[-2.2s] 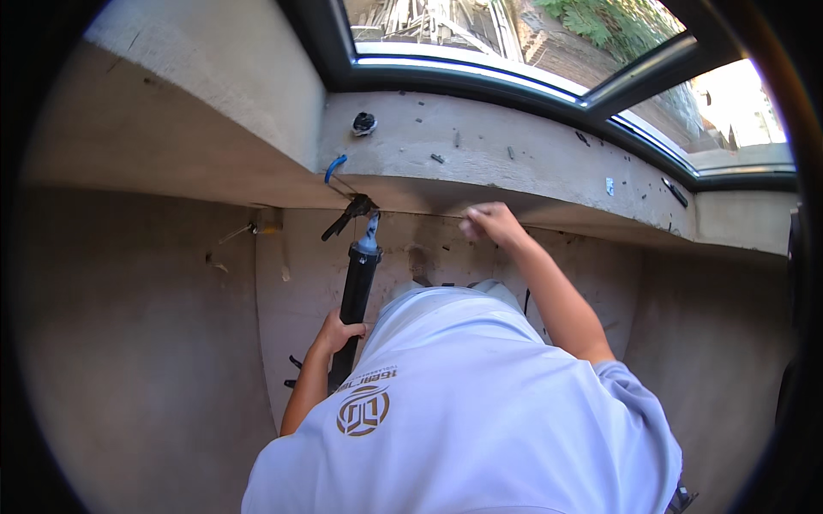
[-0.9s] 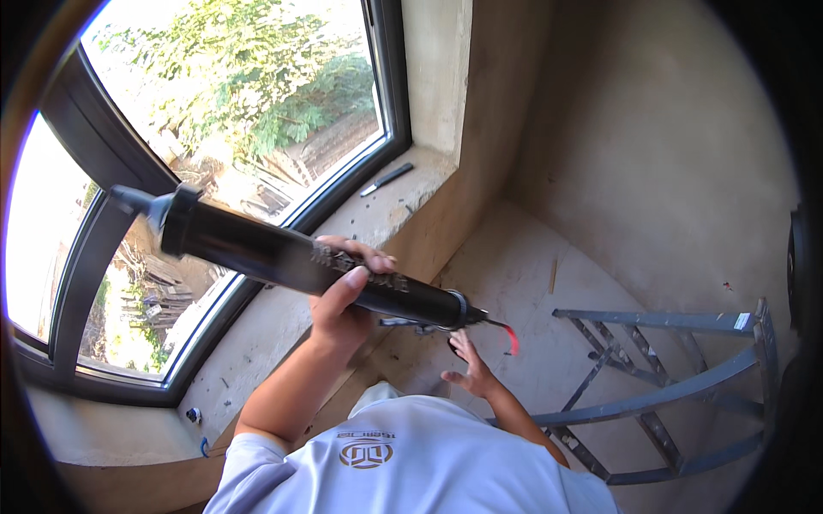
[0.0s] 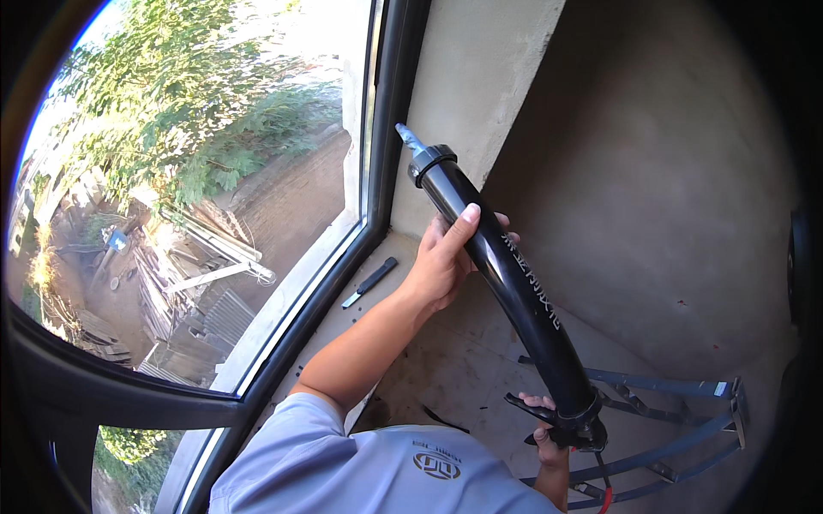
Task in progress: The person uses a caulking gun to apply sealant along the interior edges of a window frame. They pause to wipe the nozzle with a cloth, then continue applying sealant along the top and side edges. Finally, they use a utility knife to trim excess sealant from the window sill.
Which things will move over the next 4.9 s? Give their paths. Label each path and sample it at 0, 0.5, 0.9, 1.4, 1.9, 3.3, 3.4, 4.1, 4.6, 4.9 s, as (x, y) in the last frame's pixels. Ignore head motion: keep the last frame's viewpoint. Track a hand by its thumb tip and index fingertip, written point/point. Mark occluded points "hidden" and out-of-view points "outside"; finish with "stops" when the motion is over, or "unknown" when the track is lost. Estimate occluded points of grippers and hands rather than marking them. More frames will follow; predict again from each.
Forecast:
black caulking gun with red hook: (512, 285) (489, 243) (478, 210) (468, 205) (465, 221) (433, 273) (429, 278) (415, 304) (412, 314) (412, 315)
left hand: (472, 205)/(484, 212) (441, 145)/(451, 166) (424, 110)/(440, 137) (410, 106)/(437, 133) (408, 110)/(437, 132) (400, 182)/(419, 197) (399, 189)/(415, 203) (392, 231)/(405, 241) (390, 252)/(400, 261) (390, 257)/(401, 263)
right hand: (536, 435)/(543, 395) (516, 420)/(529, 372) (516, 404)/(508, 350) (489, 402)/(495, 348) (478, 415)/(501, 368) (444, 397)/(472, 378) (442, 397)/(470, 377) (443, 404)/(461, 397) (437, 402)/(457, 399) (433, 400)/(454, 396)

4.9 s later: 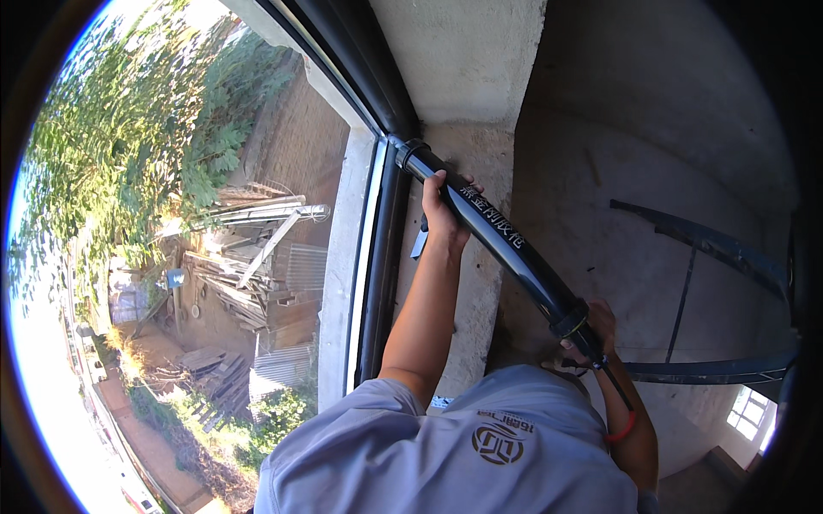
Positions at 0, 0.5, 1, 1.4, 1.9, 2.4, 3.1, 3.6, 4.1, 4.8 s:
black caulking gun with red hook: (503, 240) (520, 237) (543, 185) (542, 157) (543, 124) (539, 115) (536, 124) (532, 132) (532, 140) (531, 160)
left hand: (441, 173)/(458, 171) (441, 167)/(460, 167) (437, 131)/(456, 143) (437, 117)/(460, 128) (440, 106)/(463, 116) (437, 104)/(462, 115) (432, 117)/(460, 128) (430, 127)/(460, 138) (427, 135)/(458, 146) (424, 150)/(456, 164)
right hand: (558, 340)/(580, 326) (581, 343)/(576, 314) (677, 306)/(624, 278) (678, 257)/(636, 257) (710, 172)/(662, 219) (714, 146)/(676, 209) (722, 146)/(690, 215) (727, 150)/(695, 226) (731, 161)/(697, 233) (740, 184)/(697, 257)

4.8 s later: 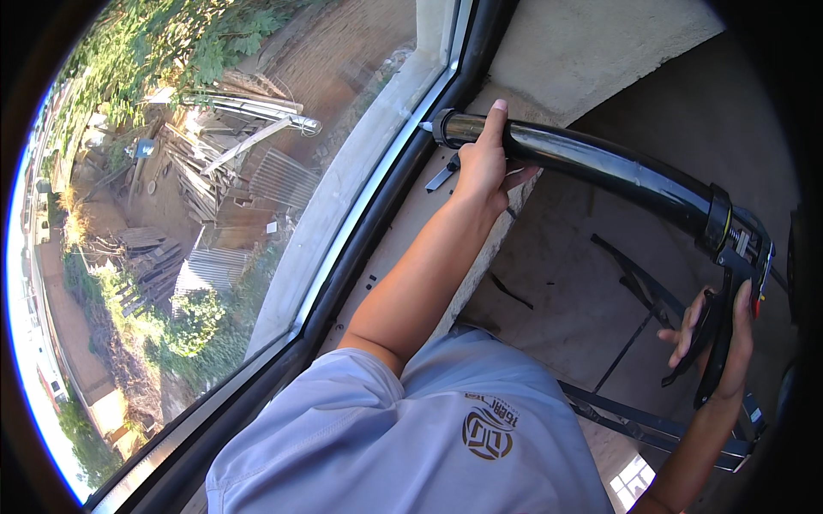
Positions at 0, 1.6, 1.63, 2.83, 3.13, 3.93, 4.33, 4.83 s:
black caulking gun with red hook: (607, 164) (591, 186) (590, 190) (558, 251) (539, 301) (480, 386) (464, 403) (510, 393)
left hand: (501, 102)/(518, 131) (472, 121)/(493, 149) (470, 125)/(491, 153) (429, 179)/(458, 202) (410, 214)/(443, 230) (372, 290)/(401, 299) (361, 307)/(391, 313) (395, 337)/(427, 342)
right hand: (754, 281)/(701, 315) (754, 306)/(693, 333) (754, 312)/(693, 339) (733, 373)/(671, 393) (698, 437)/(640, 430) outside/(578, 486) outside/(560, 505) (704, 475)/(656, 438)

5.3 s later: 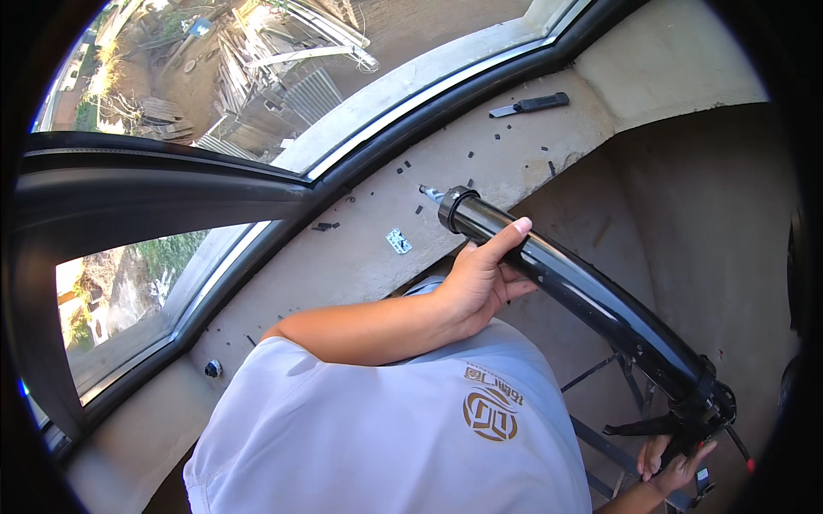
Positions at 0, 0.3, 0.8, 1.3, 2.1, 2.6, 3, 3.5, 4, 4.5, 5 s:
black caulking gun with red hook: (594, 303) (604, 307) (564, 380) (499, 424) (347, 435) (363, 462) (351, 480) (302, 462) (297, 422) (308, 390) (314, 380)
left hand: (521, 220)/(534, 243) (520, 252)/(530, 263) (424, 396)/(442, 371) (372, 449)/(398, 418) (285, 434)/(306, 418) (315, 475)/(323, 461) (321, 484)/(325, 473) (289, 457)/(295, 454) (298, 419)/(306, 416) (321, 388)/(326, 387) (315, 384)/(318, 384)
right hand: (707, 453)/(695, 406) (723, 418)/(690, 371) (693, 379)/(645, 352) (611, 420)/(606, 388) (555, 499)/(492, 448) (498, 478)/(488, 434) (458, 500)/(436, 462) (346, 485)/(346, 479) (310, 440)/(315, 442) (324, 400)/(328, 402) (329, 388)/(335, 390)

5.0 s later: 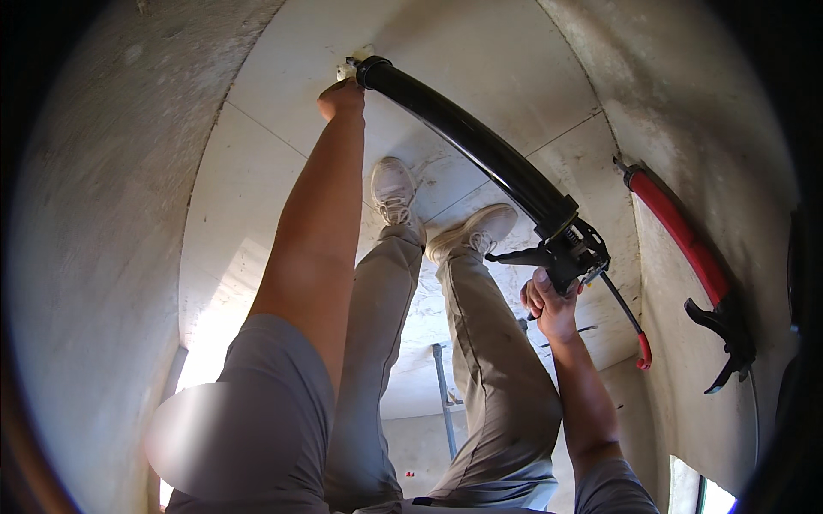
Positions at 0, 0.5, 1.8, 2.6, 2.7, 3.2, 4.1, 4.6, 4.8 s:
black caulking gun with red hook: (489, 149) (488, 158) (498, 138) (563, 349) (566, 420) outside outside outside (674, 512)
left hand: (354, 77)/(357, 84) (354, 70)/(354, 82) (346, 66)/(348, 75) (374, 173)/(384, 194) (402, 233)/(416, 263) unknown
right hand: (539, 268)/(543, 293) (535, 267)/(541, 273) (562, 249)/(550, 281) (629, 499)/(578, 480) outside outside outside outside outside

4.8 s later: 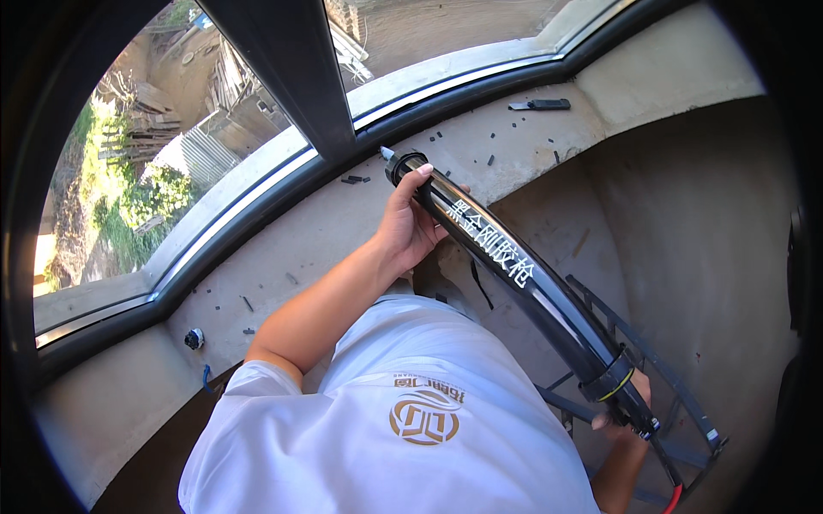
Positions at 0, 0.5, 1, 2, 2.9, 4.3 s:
black caulking gun with red hook: (525, 278) (520, 216) (505, 216) (493, 217) (512, 202) (594, 166)
left hand: (426, 167)/(457, 187) (397, 138)/(426, 149) (386, 139)/(416, 151) (382, 142)/(412, 151) (406, 132)/(434, 140) (487, 97)/(514, 111)
right hand: (583, 426)/(599, 377) (606, 356)/(622, 307) (603, 353)/(620, 288) (591, 348)/(621, 298) (598, 335)/(624, 284) (662, 266)/(673, 236)

